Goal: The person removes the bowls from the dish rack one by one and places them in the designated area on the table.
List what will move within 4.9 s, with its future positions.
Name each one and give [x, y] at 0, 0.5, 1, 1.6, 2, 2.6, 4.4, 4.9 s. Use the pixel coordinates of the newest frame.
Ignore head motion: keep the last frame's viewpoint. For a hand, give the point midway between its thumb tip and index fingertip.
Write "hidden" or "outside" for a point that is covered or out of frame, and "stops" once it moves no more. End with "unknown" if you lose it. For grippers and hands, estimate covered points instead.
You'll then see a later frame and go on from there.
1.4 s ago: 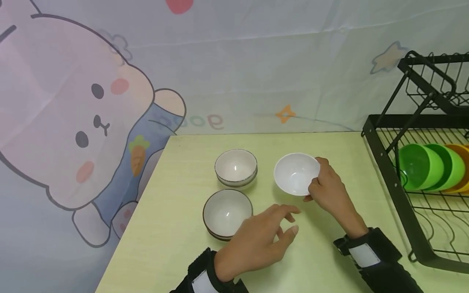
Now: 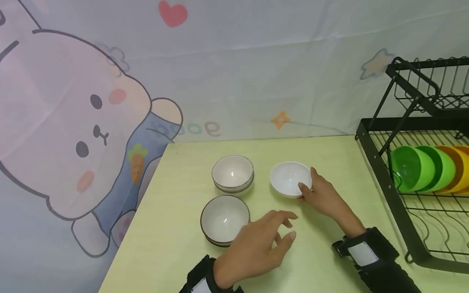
right hand: [306, 174] [307, 174] [310, 172] [321, 166] [333, 164] [376, 164] unknown

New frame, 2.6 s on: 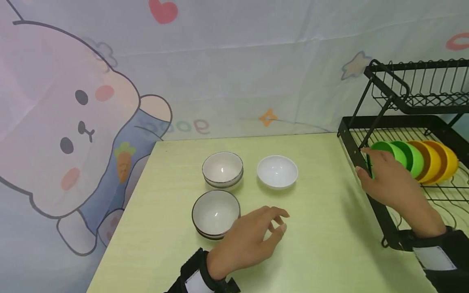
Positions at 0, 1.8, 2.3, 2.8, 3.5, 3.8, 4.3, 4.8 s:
green plastic bowl: [386, 151] hidden hidden [377, 161] [380, 158] [381, 158] [381, 160] [367, 166]

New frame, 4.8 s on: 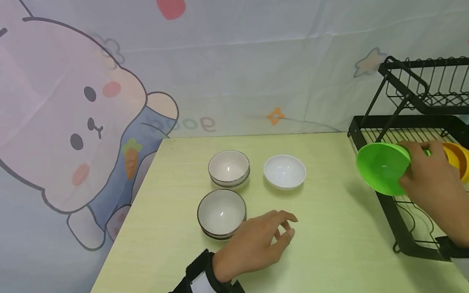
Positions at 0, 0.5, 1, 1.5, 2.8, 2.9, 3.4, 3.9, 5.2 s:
green plastic bowl: [384, 168] [364, 175] [344, 184] [318, 200] [286, 220] stops
left hand: [295, 221] [295, 221] [296, 221] [295, 221] [294, 223] [294, 223] [295, 225] [295, 220] [310, 223]
right hand: [401, 159] [384, 162] [358, 171] [334, 185] [289, 203] [289, 202] [290, 203] [296, 201] [319, 185]

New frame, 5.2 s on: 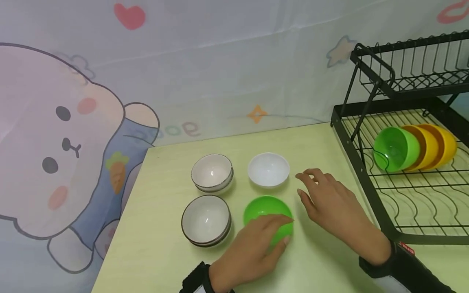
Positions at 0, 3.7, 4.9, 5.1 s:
green plastic bowl: [396, 150] hidden [383, 154] [376, 157]
left hand: [293, 222] [288, 216] [283, 212] [282, 211]

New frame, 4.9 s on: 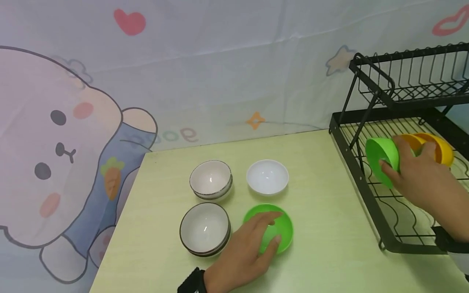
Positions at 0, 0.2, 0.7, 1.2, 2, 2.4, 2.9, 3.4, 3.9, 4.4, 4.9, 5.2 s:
green plastic bowl: [383, 162] [376, 165] [355, 169] [348, 169] [345, 169] [329, 178] [311, 188] [291, 207] [280, 214] [278, 222] [273, 219] [270, 220]
left hand: [283, 220] [282, 219] [281, 216] [279, 215] [278, 215] [277, 214] [277, 213] [273, 209] [271, 207] [264, 205] [257, 205] [256, 207]
right hand: [382, 150] [378, 149] [358, 150] [351, 150] [347, 152] [331, 160] [316, 169] [296, 185] [287, 193] [283, 200] stops

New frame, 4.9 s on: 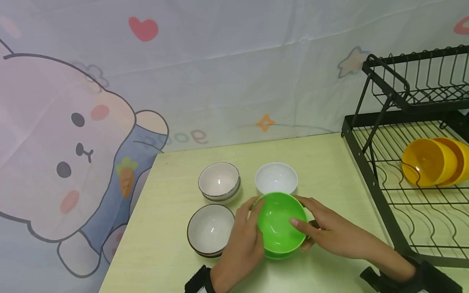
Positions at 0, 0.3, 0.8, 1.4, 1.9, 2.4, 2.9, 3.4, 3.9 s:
left hand: [265, 209] [264, 210] [266, 215] [265, 216] [266, 218] [265, 219] [268, 218] [275, 214] [282, 216]
right hand: [291, 203] [292, 203] [292, 204] [293, 204] [299, 200] [311, 190] [335, 174] [350, 167] [379, 160]

